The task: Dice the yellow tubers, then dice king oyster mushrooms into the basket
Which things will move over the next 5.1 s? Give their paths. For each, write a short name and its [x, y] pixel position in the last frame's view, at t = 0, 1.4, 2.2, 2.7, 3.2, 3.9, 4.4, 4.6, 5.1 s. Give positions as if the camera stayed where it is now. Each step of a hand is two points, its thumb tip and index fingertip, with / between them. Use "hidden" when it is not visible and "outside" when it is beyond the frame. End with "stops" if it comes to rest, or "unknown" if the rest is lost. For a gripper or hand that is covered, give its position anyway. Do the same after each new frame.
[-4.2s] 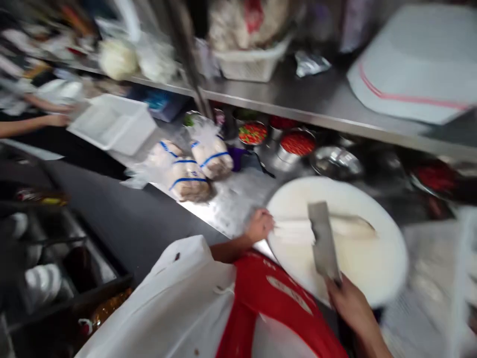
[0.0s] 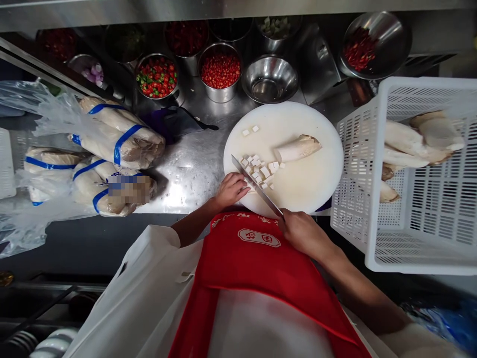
steel cleaver with black handle: [257, 186] [298, 181] [268, 204] [468, 267] outside [301, 217] [264, 193] [272, 187] outside
bunch of cut white mushroom pieces: [257, 172] [254, 165] [259, 167] [437, 199] [397, 215] stops
left hand: [248, 190]/[246, 187] [253, 196]/[249, 184] [270, 188]/[269, 173] outside [431, 193]/[432, 192] [269, 143]/[262, 130] [266, 202]/[266, 184] [276, 197]/[275, 186] outside
right hand: [279, 217]/[278, 220] [288, 222]/[288, 230] [256, 226]/[258, 232] [394, 284]/[389, 291] outside [304, 253]/[301, 249] [259, 226]/[260, 223] [263, 229]/[263, 227] [444, 285]/[434, 278]

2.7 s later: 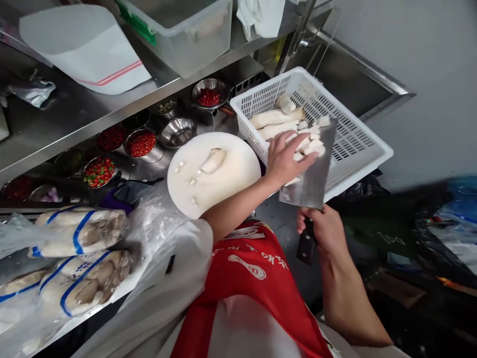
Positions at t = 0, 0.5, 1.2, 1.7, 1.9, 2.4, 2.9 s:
steel cleaver with black handle: [313, 171] [389, 139] [244, 205] [210, 204] [205, 196] [346, 125] outside
bunch of cut white mushroom pieces: [310, 141] [320, 162] [320, 162] [320, 162] [320, 162] [320, 162] [323, 154]
left hand: [313, 154]/[307, 139] [293, 141]/[294, 140] [194, 169]/[189, 163] [217, 210]/[211, 197] [212, 201]/[209, 194] [316, 129]/[311, 130] [341, 165]/[338, 158]
right hand: [298, 209]/[302, 217] [368, 179]/[369, 175] [257, 230]/[260, 230] [218, 231]/[222, 230] [214, 231]/[216, 230] [318, 190]/[314, 189] [427, 190]/[422, 194]

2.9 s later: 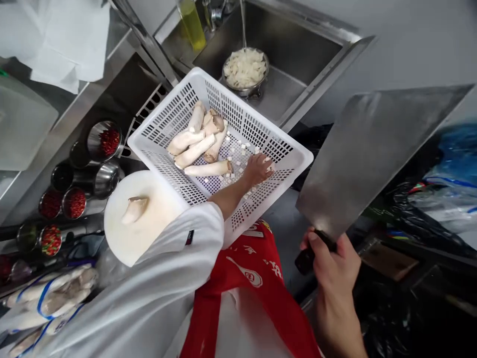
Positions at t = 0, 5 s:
bunch of cut white mushroom pieces: [255, 162] outside
left hand: [274, 172]/[273, 162] outside

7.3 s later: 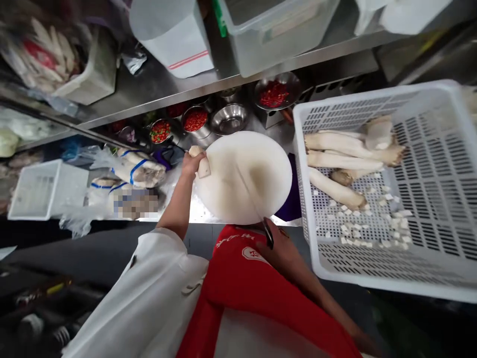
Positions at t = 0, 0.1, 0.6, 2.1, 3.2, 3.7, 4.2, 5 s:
steel cleaver with black handle: [250, 191] [248, 181] [213, 166] [194, 167] [237, 177] [232, 182] [202, 186] [178, 176]
king oyster mushroom piece with cap: [200, 161] [209, 174] [213, 176] [220, 183] [230, 173] [211, 177] [214, 189] [213, 189]
left hand: [209, 153]/[201, 152] [210, 166]/[203, 163] [233, 192]/[231, 188] [231, 196]/[229, 193] [238, 194]/[240, 180] [223, 183]/[219, 168] [209, 195]/[212, 188] [218, 194]/[218, 191]
right hand: [259, 236]/[262, 216] [260, 221]/[260, 204] [250, 205]/[252, 205] [249, 221]/[249, 217] [263, 224]/[267, 229] [256, 224]/[259, 224] [239, 218]/[238, 207] [227, 220]/[230, 217]

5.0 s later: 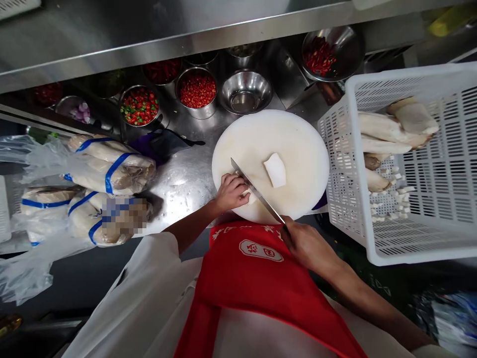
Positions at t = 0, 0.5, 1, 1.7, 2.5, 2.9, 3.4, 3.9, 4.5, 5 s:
steel cleaver with black handle: [256, 191] [251, 189] [244, 184] [300, 176] [287, 168] [277, 164] [285, 186] [286, 234] [298, 208] [278, 165]
king oyster mushroom piece with cap: [241, 188] [243, 192] [246, 183] [250, 185] [250, 185] [250, 185] [250, 185] [250, 185] [246, 184] [259, 175]
white mushroom slab: [275, 170] [275, 170] [275, 170] [275, 172] [270, 171] [274, 166] [293, 160] [273, 175] [249, 177] [250, 163]
left hand: [249, 194]/[247, 190] [243, 199]/[242, 194] [243, 199]/[243, 193] [270, 180]/[274, 176] [269, 180]/[271, 177] [269, 179]/[271, 176] [299, 171]/[297, 171] [276, 177]/[286, 177] [240, 198]/[254, 174] [239, 159]/[240, 156]
right hand: [280, 228]/[276, 221] [274, 228]/[271, 222] [263, 220]/[261, 215] [301, 223]/[301, 209] [298, 212]/[295, 201] [289, 208]/[285, 199] [295, 221]/[291, 200] [333, 292]/[316, 264] [313, 254]/[304, 234] [297, 203]/[291, 190]

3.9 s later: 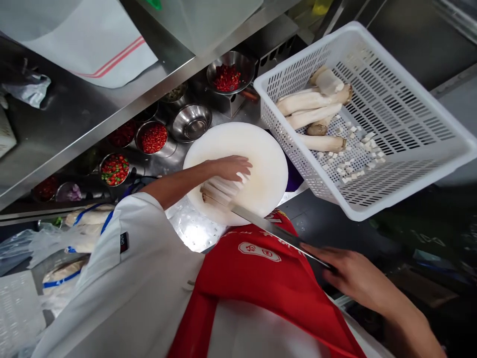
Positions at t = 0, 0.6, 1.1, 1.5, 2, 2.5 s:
steel cleaver with black handle: [265, 227] [266, 198] [232, 170] [233, 166] [230, 176] [228, 176]
white mushroom slab: [238, 178] [220, 189] [212, 178] [211, 178] [213, 177] [215, 175]
left hand: [238, 180]/[248, 176] [218, 210]/[221, 185] [196, 179]/[202, 176] [218, 189]/[214, 182] [225, 195]/[224, 186] [224, 192]/[221, 187]
right hand: [322, 266]/[296, 244] [291, 236]/[281, 220] [260, 195]/[254, 186] [262, 194]/[257, 186] [257, 194]/[259, 193] [259, 197]/[261, 196]

